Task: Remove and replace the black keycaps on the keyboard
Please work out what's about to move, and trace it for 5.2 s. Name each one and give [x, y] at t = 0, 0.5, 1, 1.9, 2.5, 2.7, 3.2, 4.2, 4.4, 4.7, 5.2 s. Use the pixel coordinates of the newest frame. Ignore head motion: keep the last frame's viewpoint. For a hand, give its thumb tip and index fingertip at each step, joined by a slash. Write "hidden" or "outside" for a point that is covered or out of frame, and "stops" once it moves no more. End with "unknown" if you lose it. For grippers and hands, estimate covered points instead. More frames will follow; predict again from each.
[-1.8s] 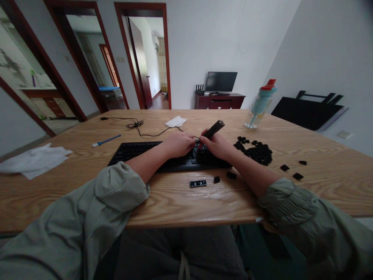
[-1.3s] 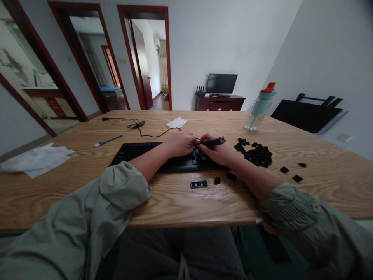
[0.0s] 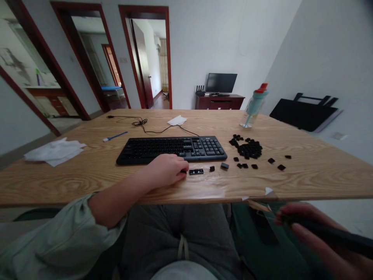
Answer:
black keycap puller: [329, 236] [270, 252] [269, 245] [150, 179] [158, 174] stops
long black keycap: [196, 171] [202, 176] [160, 173] [111, 151] [146, 133] [159, 135] [170, 139] [187, 147] stops
left hand: [184, 174]/[184, 174] [199, 178]/[195, 175] [157, 178]/[155, 165] [105, 154]/[107, 150] [145, 129]/[145, 133] [157, 135]/[156, 136] [177, 144]/[176, 144] [182, 149]/[184, 149] stops
right hand: [292, 227]/[286, 217] [241, 249]/[234, 237] [246, 242]/[235, 222] [164, 183]/[165, 178] [180, 172]/[182, 176] [180, 174]/[181, 174] [197, 139]/[196, 141] [198, 148]/[193, 147] [196, 152]/[190, 150] stops

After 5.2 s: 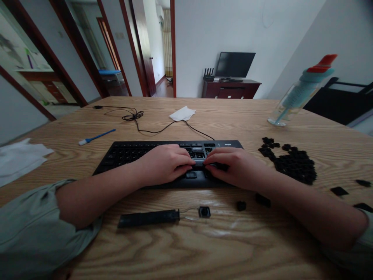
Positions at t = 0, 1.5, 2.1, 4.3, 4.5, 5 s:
left hand: [189, 167]/[194, 167] [191, 170]/[193, 171] [187, 169]/[194, 167] outside outside/[146, 256] outside/[147, 252]
right hand: [210, 168]/[202, 166] [209, 171]/[203, 174] [216, 174]/[204, 171] unknown

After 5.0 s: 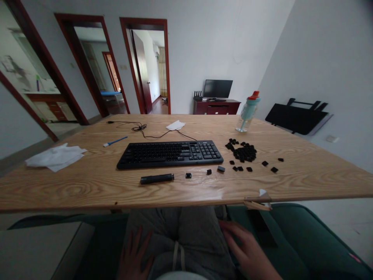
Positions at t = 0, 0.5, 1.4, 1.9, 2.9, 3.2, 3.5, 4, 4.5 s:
medium-wide black keycap: [221, 169] [221, 169] [221, 169] [216, 167] [181, 155] [183, 155] [182, 155] [183, 156] [178, 157]
right hand: [227, 235]/[218, 226] [265, 163]/[265, 158] [238, 167]/[234, 164] [218, 169]/[214, 169] [177, 159]/[173, 160] [178, 159]/[174, 158] [178, 159]/[175, 159] [178, 160]/[173, 160] [173, 160]/[168, 161]

